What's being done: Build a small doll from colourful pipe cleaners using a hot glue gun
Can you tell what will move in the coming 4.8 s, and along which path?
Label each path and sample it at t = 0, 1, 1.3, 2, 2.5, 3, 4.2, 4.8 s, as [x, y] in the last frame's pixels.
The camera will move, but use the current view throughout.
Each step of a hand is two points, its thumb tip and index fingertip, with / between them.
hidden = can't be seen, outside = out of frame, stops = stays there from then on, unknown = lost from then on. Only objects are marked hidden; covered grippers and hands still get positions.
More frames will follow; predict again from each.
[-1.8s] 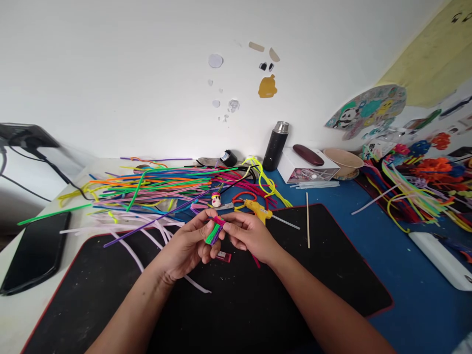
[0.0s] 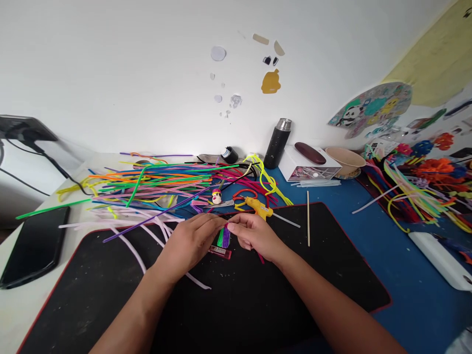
multicoloured pipe cleaner bundle with magenta wrap: [223, 235] [220, 222] [219, 220] [219, 217] [220, 220] [220, 223] [226, 237] [227, 239]
left hand: [221, 229]/[233, 225] [228, 227]/[226, 209] [225, 225]/[228, 211] [225, 221]/[219, 212] [225, 219]/[214, 212] [223, 221]/[217, 214] [220, 223]/[226, 224] [223, 228]/[231, 231]
right hand: [226, 224]/[227, 228] [223, 217]/[226, 221] [224, 217]/[225, 221] [228, 218]/[231, 225] [228, 217]/[231, 224] [226, 215]/[230, 224] [229, 228]/[226, 230] [228, 231]/[227, 231]

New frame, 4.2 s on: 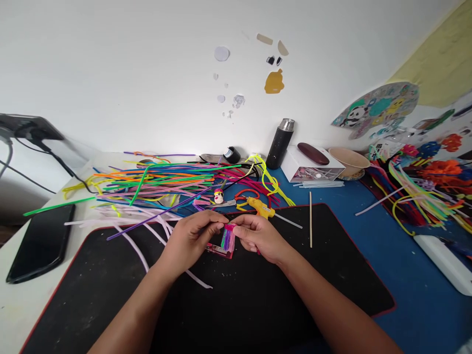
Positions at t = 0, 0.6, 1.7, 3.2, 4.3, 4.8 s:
multicoloured pipe cleaner bundle with magenta wrap: [228, 237] [229, 239] [230, 242] [218, 218] stops
left hand: [222, 223]/[228, 224] [225, 228]/[233, 231] [229, 229]/[231, 231] [227, 222]/[217, 220] [223, 214]/[213, 215] [222, 213]/[213, 214]
right hand: [230, 228]/[228, 229] [230, 231]/[229, 231] [232, 233]/[230, 234] [225, 217]/[228, 224] [227, 212]/[229, 220] [222, 212]/[225, 221]

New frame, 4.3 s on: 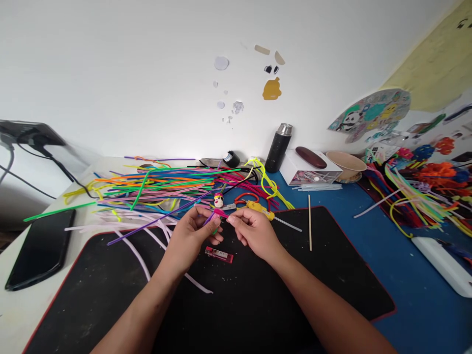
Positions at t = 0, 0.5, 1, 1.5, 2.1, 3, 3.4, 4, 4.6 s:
multicoloured pipe cleaner bundle with magenta wrap: [217, 215] [217, 219] [219, 219] [220, 226] [227, 228] [229, 240] [230, 241] [230, 236] [219, 222]
left hand: [223, 218]/[214, 219] [222, 217]/[214, 218] [223, 219]/[216, 221] [221, 224]/[220, 223] [228, 223]/[233, 238] [224, 233]/[235, 226] [225, 236]/[235, 228] [223, 228]/[228, 213] [226, 228]/[221, 217]
right hand: [227, 216]/[229, 224] [223, 216]/[226, 224] [225, 215]/[227, 224] [225, 219]/[227, 222] [230, 218]/[225, 224] [230, 230]/[231, 235] [231, 232]/[232, 236] [232, 227]/[232, 230] [224, 221]/[228, 224]

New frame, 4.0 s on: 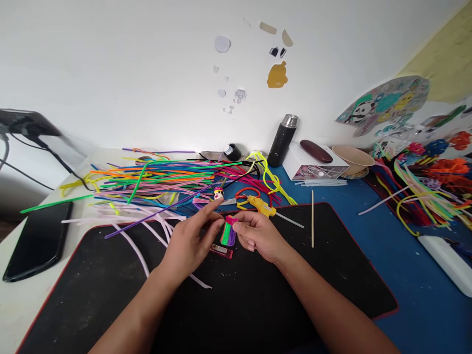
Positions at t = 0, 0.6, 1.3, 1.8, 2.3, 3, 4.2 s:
multicoloured pipe cleaner bundle with magenta wrap: [229, 232] [218, 218] [215, 214] [216, 214] [217, 214] [220, 219] [226, 229]
left hand: [222, 224]/[227, 208] [225, 224]/[220, 212] [221, 219]/[216, 207] [223, 214]/[213, 209] [224, 214]/[212, 210] [224, 217]/[217, 217] [231, 231]/[233, 236]
right hand: [231, 223]/[231, 226] [223, 216]/[227, 220] [227, 215]/[227, 224] [227, 217]/[225, 226] [225, 215]/[226, 225] [225, 215]/[227, 224] [229, 222]/[222, 221]

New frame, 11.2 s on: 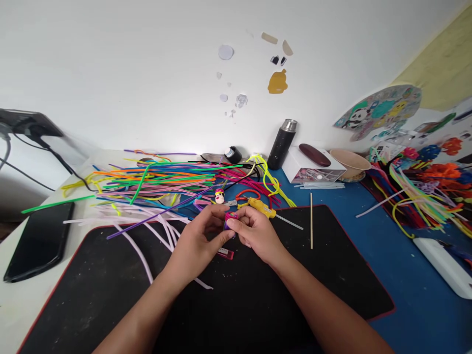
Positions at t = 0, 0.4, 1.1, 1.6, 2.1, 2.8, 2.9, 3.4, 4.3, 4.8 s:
left hand: [235, 230]/[230, 212] [234, 229]/[228, 219] [230, 226]/[226, 219] [231, 224]/[225, 211] [227, 224]/[227, 222] [228, 223]/[226, 220] [232, 226]/[228, 217] [231, 229]/[228, 221] stops
right hand: [225, 218]/[234, 222] [227, 217]/[236, 221] [230, 217]/[235, 221] [232, 215]/[235, 222] [230, 220]/[233, 226] [228, 218]/[232, 226] [230, 218]/[234, 226] stops

